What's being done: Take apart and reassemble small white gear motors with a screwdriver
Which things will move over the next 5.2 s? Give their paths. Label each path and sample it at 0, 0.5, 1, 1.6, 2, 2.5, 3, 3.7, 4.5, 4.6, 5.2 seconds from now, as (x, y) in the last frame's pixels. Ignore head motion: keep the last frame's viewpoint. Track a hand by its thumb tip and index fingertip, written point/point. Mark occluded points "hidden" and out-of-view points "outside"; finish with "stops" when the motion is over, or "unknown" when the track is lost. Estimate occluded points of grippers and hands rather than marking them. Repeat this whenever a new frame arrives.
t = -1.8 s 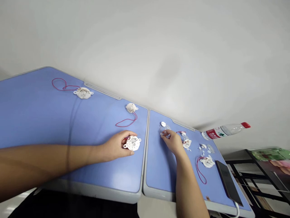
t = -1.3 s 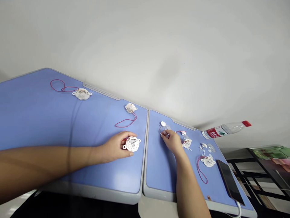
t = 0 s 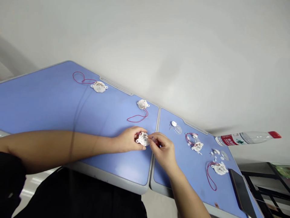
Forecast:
right hand: (151, 139)/(147, 141) (151, 141)/(146, 142) (150, 142)/(146, 140) (150, 143)/(146, 143) (150, 144)/(145, 143) (150, 145)/(144, 143) (152, 142)/(148, 142) (149, 144)/(144, 142) stops

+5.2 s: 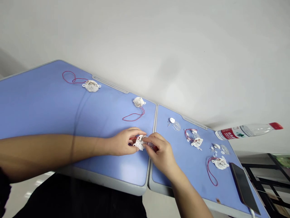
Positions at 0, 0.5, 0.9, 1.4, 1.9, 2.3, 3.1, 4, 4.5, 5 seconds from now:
clear gear with metal pin: (169, 122) (169, 122) (169, 122) (169, 122) (169, 122) (170, 123) (158, 128) (145, 136) stops
left hand: (139, 148)/(146, 138) (139, 149)/(146, 137) (140, 149)/(146, 136) (139, 151)/(145, 136) (140, 153)/(144, 135) stops
right hand: (146, 144)/(140, 142) (145, 143)/(141, 143) (145, 143)/(141, 142) (163, 132)/(160, 132) (182, 125)/(180, 126) (171, 126)/(168, 124) (159, 130)/(157, 131) (146, 136)/(146, 136) (145, 137)/(146, 137) (146, 138)/(145, 139)

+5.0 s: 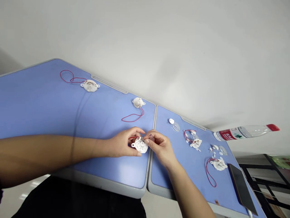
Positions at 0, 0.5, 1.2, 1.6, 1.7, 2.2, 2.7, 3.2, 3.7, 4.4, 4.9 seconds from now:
left hand: (141, 156)/(144, 136) (141, 155)/(141, 138) (141, 155)/(141, 141) (140, 157)/(142, 142) stops
right hand: (145, 139)/(145, 141) (146, 140)/(144, 140) (146, 140)/(144, 142) (150, 141)/(148, 143) (150, 142)/(148, 144) (146, 147)/(145, 149) (146, 147)/(144, 148) (146, 147)/(143, 148) (147, 144)/(146, 146) (145, 146)/(142, 148) (142, 145)/(147, 145)

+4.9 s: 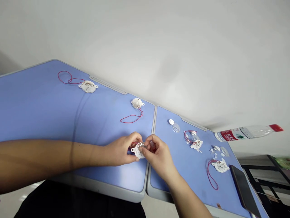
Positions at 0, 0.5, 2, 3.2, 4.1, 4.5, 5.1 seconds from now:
white gear motor housing with red wires: (140, 150) (141, 150) (141, 149) (140, 147) (140, 144) (140, 141) (139, 140)
left hand: (136, 159)/(140, 145) (137, 160)/(140, 145) (139, 159)/(144, 147) (138, 156)/(143, 146) (137, 153)/(143, 142) (137, 151)/(142, 132) (138, 150)/(141, 131)
right hand: (142, 148)/(146, 147) (146, 143)/(149, 144) (147, 144)/(149, 146) (148, 143)/(149, 146) (155, 131)/(154, 131) (154, 130)/(156, 132) (147, 143)/(146, 139)

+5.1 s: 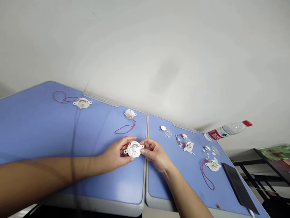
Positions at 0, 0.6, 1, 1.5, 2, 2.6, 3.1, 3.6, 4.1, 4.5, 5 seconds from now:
left hand: (134, 159)/(135, 140) (134, 160)/(136, 144) (133, 161)/(137, 145) (134, 161)/(137, 145) (134, 161)/(137, 145) (134, 161)/(136, 145) (133, 161)/(137, 146) (132, 161)/(137, 146) (133, 162)/(136, 145) (133, 162)/(136, 147) (133, 163)/(136, 148)
right hand: (141, 150)/(141, 147) (140, 151)/(140, 148) (141, 154)/(141, 149) (141, 156)/(141, 149) (140, 152)/(142, 149) (138, 155)/(141, 149) (137, 157)/(141, 150) (137, 156)/(141, 149) (137, 155)/(141, 150) (138, 155)/(140, 150) (136, 159)/(139, 152)

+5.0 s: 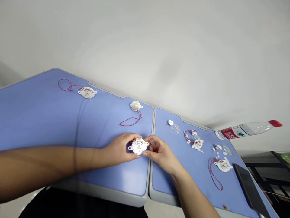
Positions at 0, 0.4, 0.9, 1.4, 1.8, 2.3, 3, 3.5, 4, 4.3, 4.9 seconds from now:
left hand: (138, 156)/(141, 141) (138, 156)/(141, 141) (138, 158)/(141, 142) (137, 158)/(140, 142) (137, 159)/(140, 142) stops

